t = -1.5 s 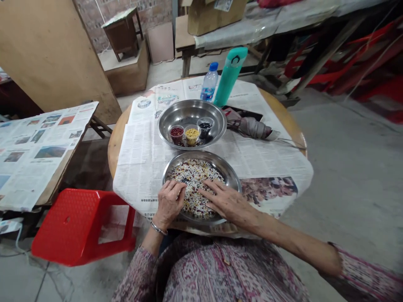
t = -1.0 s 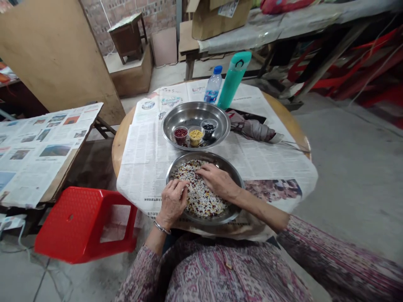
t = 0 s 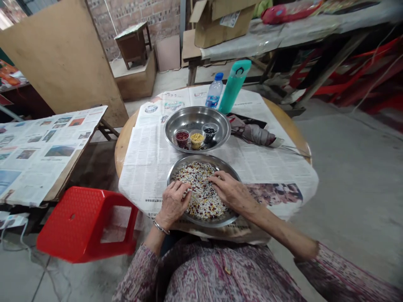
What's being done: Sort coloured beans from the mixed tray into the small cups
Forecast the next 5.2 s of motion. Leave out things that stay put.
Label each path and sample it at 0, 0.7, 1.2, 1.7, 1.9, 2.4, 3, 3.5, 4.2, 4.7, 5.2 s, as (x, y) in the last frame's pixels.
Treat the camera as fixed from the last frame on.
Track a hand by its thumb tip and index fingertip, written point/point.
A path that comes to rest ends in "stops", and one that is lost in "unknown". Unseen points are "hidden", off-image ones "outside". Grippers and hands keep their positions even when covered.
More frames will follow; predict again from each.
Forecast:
left hand: (190, 191)/(192, 188) (221, 191)/(221, 190) (195, 184)/(197, 185) (215, 191)/(218, 191) (199, 177)/(200, 171) (222, 194)/(225, 193) (201, 170)/(202, 169) (224, 206)/(224, 200) (206, 208)/(206, 198) (205, 172)/(208, 171) (224, 189)/(223, 187)
right hand: (214, 185)/(207, 182) (230, 179)/(220, 174) (229, 180)/(221, 173) (232, 180)/(222, 173) stops

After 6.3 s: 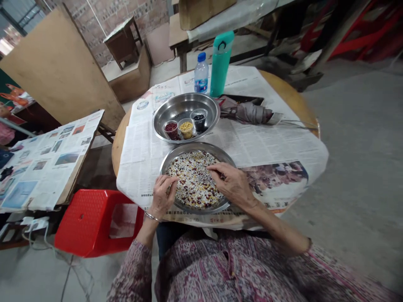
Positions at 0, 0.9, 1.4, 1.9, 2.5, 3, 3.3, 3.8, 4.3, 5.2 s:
red bean: hidden hidden hidden hidden hidden (187, 181) (176, 138) (165, 130) hidden hidden
left hand: (176, 181)/(179, 180) (168, 182)/(170, 176) (170, 182)/(176, 180) (178, 186)/(181, 191) (178, 186)/(180, 191) (178, 186)/(180, 191) (179, 186)/(182, 190) (179, 186)/(181, 189) (179, 186)/(181, 190) (176, 185)/(178, 187)
right hand: (212, 171)/(206, 171) (172, 176)/(170, 172) (197, 181)/(194, 183) (194, 177)/(190, 180) (184, 189)/(180, 190) (189, 178)/(187, 182) (177, 139)/(176, 141) (168, 130)/(166, 132) (187, 174)/(185, 178) (181, 192)/(176, 189)

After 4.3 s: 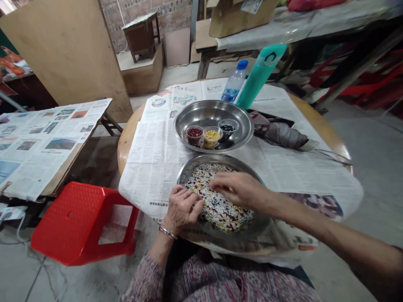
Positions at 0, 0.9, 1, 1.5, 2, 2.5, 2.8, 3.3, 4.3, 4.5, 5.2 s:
yellow bean: hidden hidden hidden hidden hidden hidden hidden hidden (220, 175) (220, 149) (208, 130)
left hand: (203, 200)/(202, 205) (199, 198)/(200, 201) (200, 198)/(200, 201) (200, 198)/(200, 203) (200, 198)/(200, 203) (200, 199)/(201, 195) (201, 199)/(202, 197) (200, 198)/(200, 196) (199, 199)/(201, 207) stops
right hand: (213, 187)/(210, 192) (200, 207)/(194, 201) (198, 200)/(194, 196) (206, 190)/(206, 192) (224, 188)/(216, 187) (198, 207)/(193, 203) (221, 189)/(216, 190) (215, 196)/(208, 195) (225, 177)/(218, 177) (224, 150)/(217, 150) (209, 131)/(206, 133)

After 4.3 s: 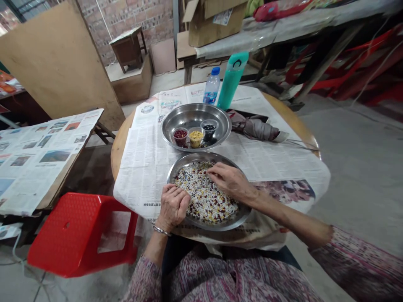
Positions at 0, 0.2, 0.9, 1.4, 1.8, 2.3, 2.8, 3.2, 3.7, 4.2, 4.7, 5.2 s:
yellow bean: (206, 172) (202, 147) (193, 131) hidden hidden hidden hidden hidden hidden hidden hidden hidden
left hand: (187, 195)/(191, 203) (187, 194)/(190, 202) (188, 194)/(189, 202) (187, 194)/(190, 201) (187, 194)/(189, 201) (185, 193)/(189, 195) stops
right hand: (210, 173)/(204, 174) (205, 148)/(200, 149) (193, 133)/(191, 134) (209, 206)/(209, 210) (208, 168)/(204, 169) (188, 203)/(184, 199) (212, 185)/(211, 180) (186, 188)/(183, 189) (208, 180)/(204, 180) (201, 196)/(194, 198) (200, 187)/(196, 189) (213, 202)/(208, 207)

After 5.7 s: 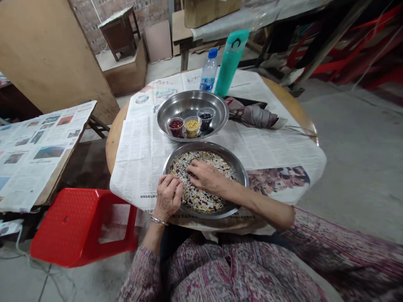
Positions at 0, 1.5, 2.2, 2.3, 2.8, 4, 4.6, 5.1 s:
left hand: (181, 184)/(185, 188) (181, 184)/(185, 187) (181, 185)/(181, 181) (180, 184)/(181, 181) (184, 185)/(185, 183) (206, 183)/(210, 177) (213, 196)/(223, 193) (198, 192)/(197, 178)
right hand: (191, 177)/(187, 174) (200, 200)/(196, 200) (177, 183)/(175, 180) (184, 186)/(182, 187) (220, 177)/(212, 176) (229, 176)/(217, 163) (228, 175)/(216, 166) (227, 175)/(214, 166)

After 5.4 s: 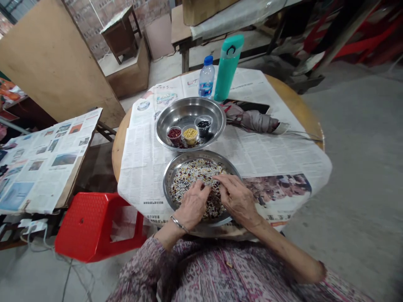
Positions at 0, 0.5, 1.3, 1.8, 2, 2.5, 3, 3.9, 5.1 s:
left hand: (203, 194)/(210, 192) (224, 199)/(223, 175) (208, 203)/(211, 198) (209, 187)/(213, 184) (206, 188)/(211, 190) (202, 190)/(213, 186) (195, 180)/(201, 183) (199, 186)/(203, 187) (177, 175)/(182, 176)
right hand: (223, 185)/(210, 176) (227, 182)/(218, 172) (228, 183)/(217, 172) (225, 183)/(215, 174) (225, 183)/(216, 175) (224, 183)/(215, 174) (223, 183)/(214, 175) (221, 184)/(212, 177) (220, 185)/(212, 178)

